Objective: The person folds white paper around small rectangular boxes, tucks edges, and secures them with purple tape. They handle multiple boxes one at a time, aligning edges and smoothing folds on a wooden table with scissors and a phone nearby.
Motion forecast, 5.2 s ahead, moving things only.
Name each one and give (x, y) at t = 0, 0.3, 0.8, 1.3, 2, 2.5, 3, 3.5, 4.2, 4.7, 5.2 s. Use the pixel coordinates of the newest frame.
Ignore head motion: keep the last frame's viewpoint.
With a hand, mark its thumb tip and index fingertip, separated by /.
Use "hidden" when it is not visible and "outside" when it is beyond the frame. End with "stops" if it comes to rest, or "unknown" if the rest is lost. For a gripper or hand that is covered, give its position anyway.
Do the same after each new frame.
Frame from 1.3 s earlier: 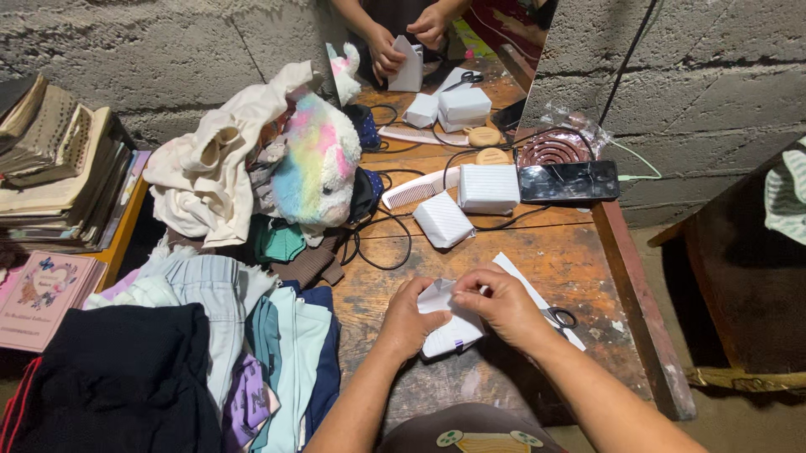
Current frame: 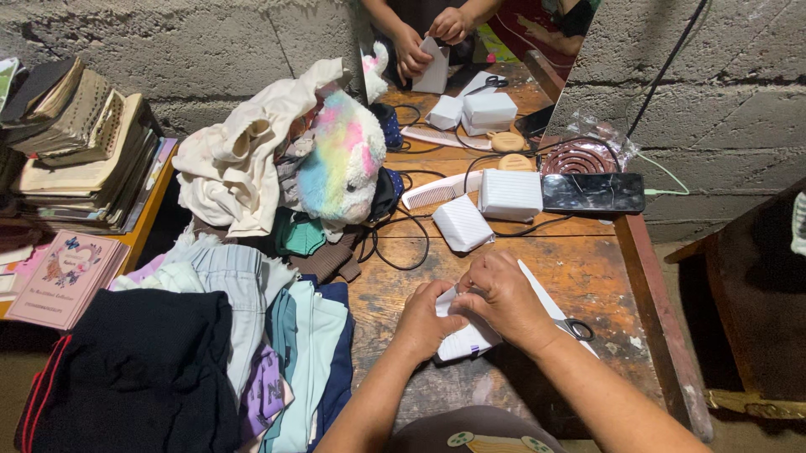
right hand: (456, 305)/(469, 290) (455, 299)/(460, 272) (451, 295)/(449, 273) (458, 281)/(441, 258) (487, 277)/(482, 280) (467, 295)/(476, 276) (467, 288)/(473, 284) (479, 281)/(476, 260) (464, 301)/(459, 288) (487, 280)/(485, 267) (457, 307)/(462, 295)

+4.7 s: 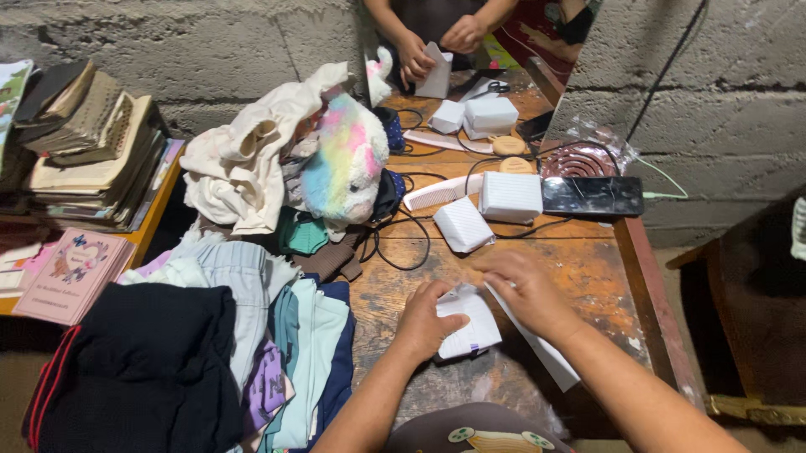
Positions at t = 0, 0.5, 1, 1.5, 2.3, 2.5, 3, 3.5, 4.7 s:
left hand: (465, 322)/(453, 293) (465, 323)/(451, 296) (463, 325)/(451, 305) (466, 325)/(450, 307) (460, 326)/(450, 314) (463, 332)/(452, 310) (451, 340)/(443, 309) (450, 335)/(448, 321) (451, 341)/(452, 333)
right hand: (484, 280)/(482, 266) (453, 306)/(459, 294) (459, 321)/(460, 309) (479, 308)/(470, 295) (477, 325)/(466, 316) (477, 325)/(465, 317) (475, 325)/(465, 317) (474, 335)/(460, 326) (497, 325)/(488, 292)

